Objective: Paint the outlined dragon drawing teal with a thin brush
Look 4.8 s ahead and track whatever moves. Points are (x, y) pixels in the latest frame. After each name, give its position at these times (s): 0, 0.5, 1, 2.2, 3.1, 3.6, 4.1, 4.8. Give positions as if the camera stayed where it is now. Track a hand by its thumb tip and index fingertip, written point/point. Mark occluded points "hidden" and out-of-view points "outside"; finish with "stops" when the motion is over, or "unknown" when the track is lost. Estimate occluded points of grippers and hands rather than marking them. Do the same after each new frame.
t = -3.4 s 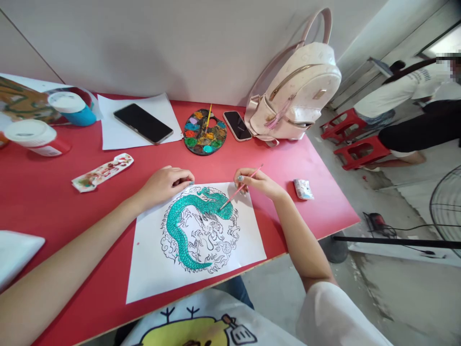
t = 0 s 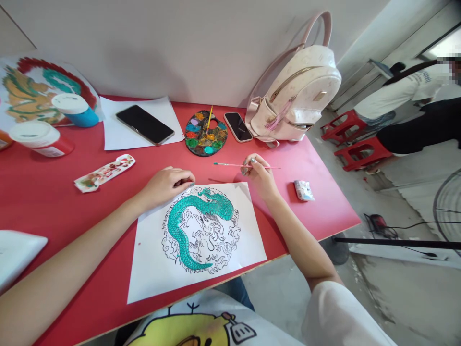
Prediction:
thin pink paintbrush: (246, 166) (248, 165) (254, 184) (248, 190) stops
paper with outlined dragon drawing: (197, 235) (190, 236) (181, 221) stops
left hand: (193, 183)/(190, 187) (190, 182)/(187, 186) (174, 170)/(177, 172) stops
right hand: (248, 158)/(246, 166) (247, 159)/(247, 166) (249, 166)/(253, 186) (234, 182)/(244, 199) (234, 182)/(243, 199) (236, 180)/(245, 198) (235, 181)/(245, 199) (233, 184)/(245, 199)

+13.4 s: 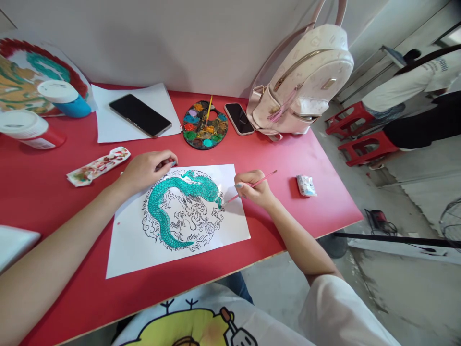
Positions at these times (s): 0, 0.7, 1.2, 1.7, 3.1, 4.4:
right hand: (233, 182)/(245, 196) (232, 181)/(243, 196) (232, 184)/(243, 198) (229, 184)/(241, 198) (225, 188)/(238, 200) (227, 187)/(240, 199)

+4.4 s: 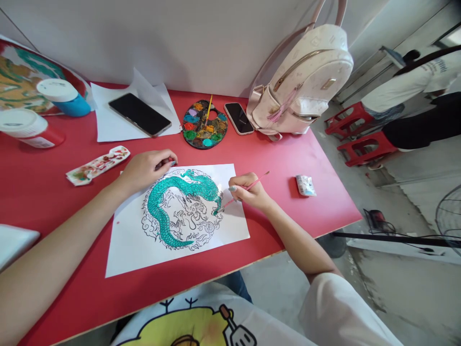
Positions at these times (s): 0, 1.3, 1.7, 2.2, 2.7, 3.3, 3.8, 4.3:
thin pink paintbrush: (243, 192) (243, 192) (243, 191) (243, 193) (244, 190) (244, 160) (234, 160) (248, 159)
right hand: (226, 187)/(240, 199) (224, 189)/(238, 201) (224, 188)/(237, 201) (224, 188)/(237, 201) (227, 183)/(239, 198) (239, 157)/(237, 162) (233, 160)/(223, 158) (243, 154)/(237, 160)

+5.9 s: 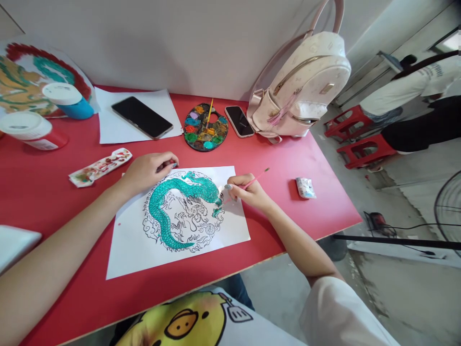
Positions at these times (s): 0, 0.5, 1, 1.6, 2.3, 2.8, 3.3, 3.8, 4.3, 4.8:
thin pink paintbrush: (245, 187) (244, 189) (244, 188) (245, 188) (243, 192) (243, 193) (245, 187) (246, 188) (246, 189) (237, 169)
right hand: (219, 188)/(236, 200) (219, 189)/(236, 201) (219, 186)/(235, 199) (219, 189)/(236, 201) (221, 193)/(236, 205) (221, 194)/(236, 205) (220, 186)/(236, 200) (223, 184)/(238, 199) (223, 185)/(239, 200) (228, 167)/(224, 163)

